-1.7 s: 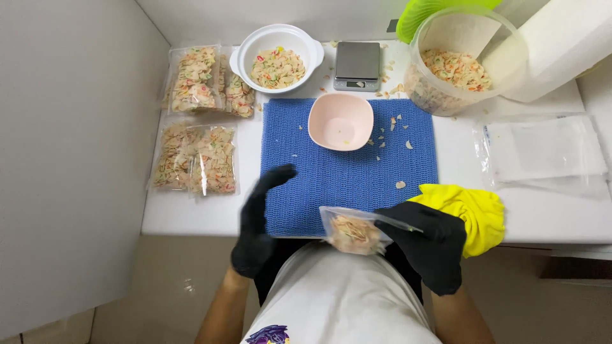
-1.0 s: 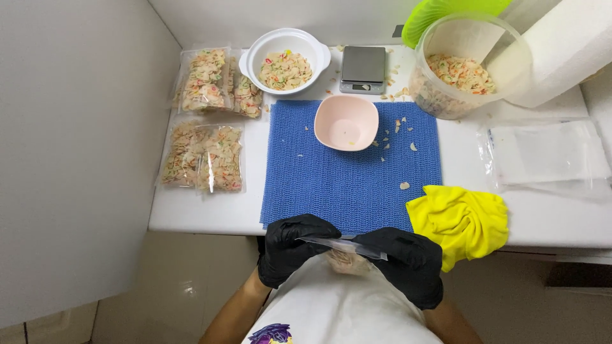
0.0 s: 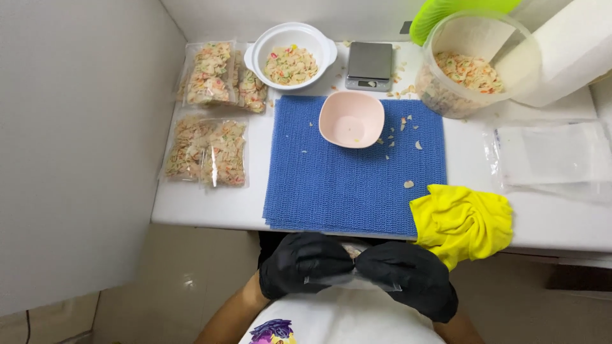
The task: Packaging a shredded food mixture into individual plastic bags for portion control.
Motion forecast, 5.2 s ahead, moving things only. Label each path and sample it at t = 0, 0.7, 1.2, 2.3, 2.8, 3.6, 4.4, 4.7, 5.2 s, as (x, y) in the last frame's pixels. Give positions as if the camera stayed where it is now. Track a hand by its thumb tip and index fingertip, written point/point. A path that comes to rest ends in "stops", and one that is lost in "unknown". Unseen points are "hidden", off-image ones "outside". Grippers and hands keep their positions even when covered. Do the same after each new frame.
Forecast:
clear plastic bag filled with food mixture: (354, 268) (244, 153) stops
pink bowl: (351, 119) (351, 119) (351, 119) (351, 119) (349, 112) (377, 41) stops
left hand: (334, 283)/(349, 263) (255, 158)/(250, 154) (256, 155)/(227, 173) (370, 205)/(356, 203) (422, 230)/(426, 222) (420, 225)/(421, 221) (423, 225)/(422, 222) (423, 225)/(425, 222) (421, 224)/(420, 221)
right hand: (368, 272)/(362, 261) (416, 228)/(402, 228) (390, 248)/(377, 243) (463, 199)/(453, 193) (364, 138)/(366, 136) (365, 96)/(367, 87) (376, 84)/(377, 81) (371, 86)/(376, 90) (358, 93)/(345, 85)

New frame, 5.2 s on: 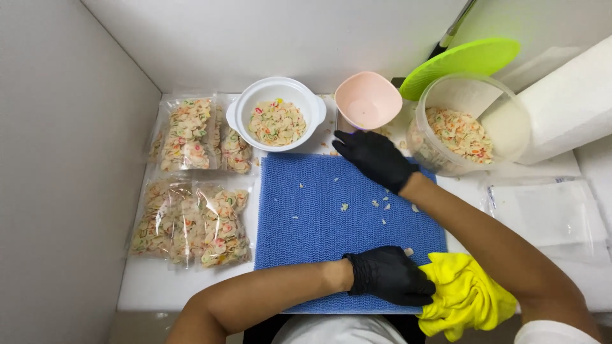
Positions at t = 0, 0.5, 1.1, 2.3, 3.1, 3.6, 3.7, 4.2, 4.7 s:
handful of shredded food mixture: hidden hidden hidden (449, 129) (488, 79) (374, 69) (369, 80) (367, 110) (367, 110)
right hand: (350, 151)/(336, 144) (347, 153)/(341, 144) (428, 148)/(425, 123) (439, 141)/(439, 130) (470, 97)/(467, 88) (369, 84)/(368, 76) (364, 94)/(362, 79) (460, 92)/(461, 99) (429, 139)/(421, 126)

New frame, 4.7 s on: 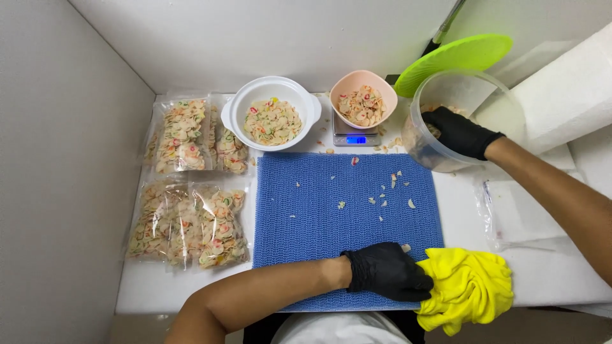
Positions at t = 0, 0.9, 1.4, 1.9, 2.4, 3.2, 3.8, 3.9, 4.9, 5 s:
handful of shredded food mixture: hidden (479, 87) (372, 69) hidden hidden hidden hidden hidden hidden hidden
right hand: (424, 134)/(416, 122) (470, 103)/(460, 88) (369, 89)/(364, 76) (411, 74)/(406, 57) (385, 82)/(377, 75) (360, 100)/(356, 94) (350, 78)/(342, 70) (332, 78)/(325, 65) (369, 99)/(363, 97) (370, 99)/(363, 96)

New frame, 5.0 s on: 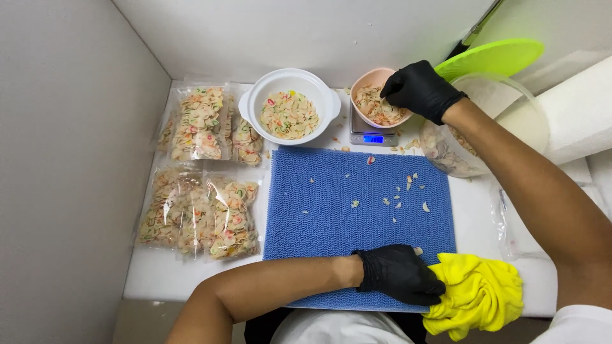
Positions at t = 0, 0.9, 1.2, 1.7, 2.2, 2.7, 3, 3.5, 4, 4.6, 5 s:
empty clear zip bag: hidden hidden hidden hidden hidden hidden hidden hidden (560, 222) (501, 163) (365, 144)
left hand: (434, 302)/(431, 295) (434, 303)/(434, 296) (435, 302)/(433, 295) (434, 303)/(431, 294) (434, 303)/(433, 295) (433, 301)/(430, 293) (445, 300)/(443, 290) (358, 151)/(358, 140) (356, 148)/(355, 139) (387, 167)/(397, 161) (338, 135)/(365, 118)
right hand: (390, 98)/(382, 95) (381, 101)/(374, 96) (391, 66)/(386, 62) (396, 66)/(390, 60) (363, 67)/(359, 58) (434, 163)/(428, 152) (437, 225)/(432, 217) (476, 219)/(483, 214) (499, 224)/(524, 207) (498, 179)/(503, 146) (350, 208)/(347, 188)

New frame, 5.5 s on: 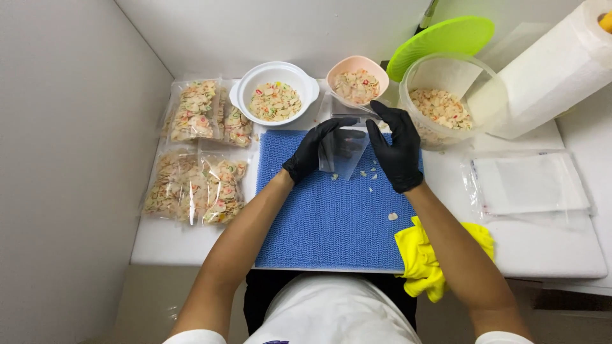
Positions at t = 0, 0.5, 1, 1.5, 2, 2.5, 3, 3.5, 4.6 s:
empty clear zip bag: (344, 136) (346, 136) (333, 154) (323, 172) (309, 175) (309, 180) (307, 178) (325, 124) (305, 127)
left hand: (327, 121)/(349, 115) (317, 120)/(330, 116) (319, 124)/(343, 127) (336, 153)/(356, 136) (308, 131)/(324, 133) (312, 136)/(329, 130) (317, 127)/(329, 113) (343, 109)/(346, 90) (255, 99)/(286, 83)
right hand: (367, 121)/(373, 103) (372, 118)/(387, 95) (366, 128)/(381, 118) (352, 144)/(360, 133) (348, 152)/(347, 145) (342, 168)/(338, 168) (328, 166)/(321, 169) (368, 117)/(347, 116) (326, 163)/(327, 153)

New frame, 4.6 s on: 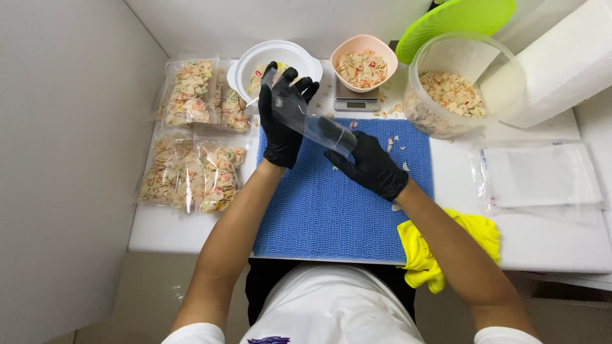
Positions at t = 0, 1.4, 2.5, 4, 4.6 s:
pink bowl: (363, 64) (363, 64) (365, 65) (354, 135) (354, 135)
empty clear zip bag: (306, 115) (337, 132) (287, 123) (338, 135) (339, 131)
left hand: (253, 84)/(286, 66) (352, 160)/(348, 104) (240, 68)/(292, 49) (345, 158)/(345, 102) (341, 144)/(336, 106)
right hand: (327, 153)/(330, 142) (340, 153)/(344, 137) (366, 89)/(371, 93) (348, 133)/(348, 129) (360, 109)/(362, 107)

